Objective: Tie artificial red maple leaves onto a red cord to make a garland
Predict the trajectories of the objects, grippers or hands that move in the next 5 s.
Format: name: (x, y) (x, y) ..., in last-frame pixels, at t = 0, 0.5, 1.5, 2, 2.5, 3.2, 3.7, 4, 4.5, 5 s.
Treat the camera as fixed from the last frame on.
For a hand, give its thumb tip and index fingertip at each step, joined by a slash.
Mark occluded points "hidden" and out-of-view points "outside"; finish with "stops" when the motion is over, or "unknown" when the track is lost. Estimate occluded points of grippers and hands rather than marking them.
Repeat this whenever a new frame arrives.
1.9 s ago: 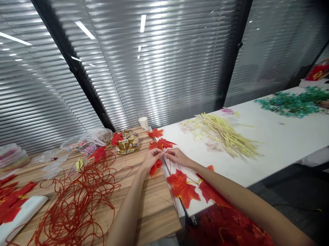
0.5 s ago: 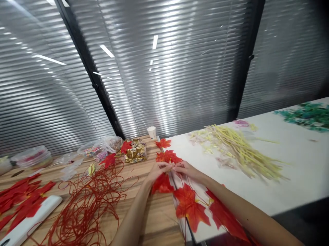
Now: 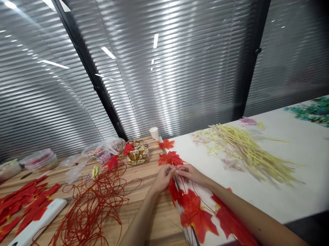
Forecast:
red cord garland with maple leaves: (206, 212) (206, 210) (202, 199) (206, 194) (208, 191) (211, 194) (221, 195) (221, 190) (220, 200) (213, 198)
red maple leaf pair: (175, 190) (179, 189) (180, 181) (182, 150) (190, 137) (207, 143) (206, 143) (201, 151) (206, 147) (213, 159)
left hand: (177, 169)/(176, 174) (177, 170)/(178, 175) (175, 166)/(176, 171) (177, 165)/(184, 169) (182, 178)/(182, 177) (183, 169)/(182, 173) (197, 178)/(194, 184) (225, 190)/(220, 201) (174, 160)/(173, 164) (174, 165)/(177, 166)
right hand: (176, 172)/(180, 178) (177, 170)/(182, 179) (176, 167)/(176, 174) (187, 149)/(186, 153) (195, 143)/(194, 144) (203, 147)/(212, 154) (208, 147)/(213, 158) (202, 149)/(208, 157) (208, 143)/(213, 150) (174, 168)/(169, 158)

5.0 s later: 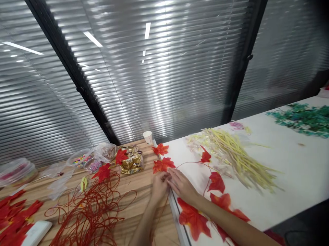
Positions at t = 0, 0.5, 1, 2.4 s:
red cord garland with maple leaves: (210, 213) (209, 214) (209, 216) (212, 221)
red maple leaf pair: (162, 159) (162, 158) (161, 160) (146, 167)
left hand: (170, 177)/(173, 177) (166, 173)/(166, 168) (161, 170)/(163, 168) (127, 171)/(137, 164)
right hand: (171, 182)/(166, 171) (170, 176)/(169, 180) (171, 174)/(169, 178) (161, 174)/(160, 178)

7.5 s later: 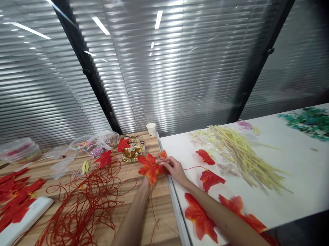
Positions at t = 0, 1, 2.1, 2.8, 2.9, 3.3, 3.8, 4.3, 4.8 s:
red cord garland with maple leaves: (218, 213) (219, 216) (219, 213) (222, 217) stops
red maple leaf pair: (155, 165) (159, 169) (184, 155) (195, 162) stops
right hand: (164, 163)/(164, 165) (165, 162)/(164, 164) (181, 154)/(179, 155) (167, 167)/(162, 165) (167, 167)/(163, 164) (167, 166)/(167, 168) (167, 166)/(166, 167) (169, 165)/(167, 166) (166, 168)/(164, 169)

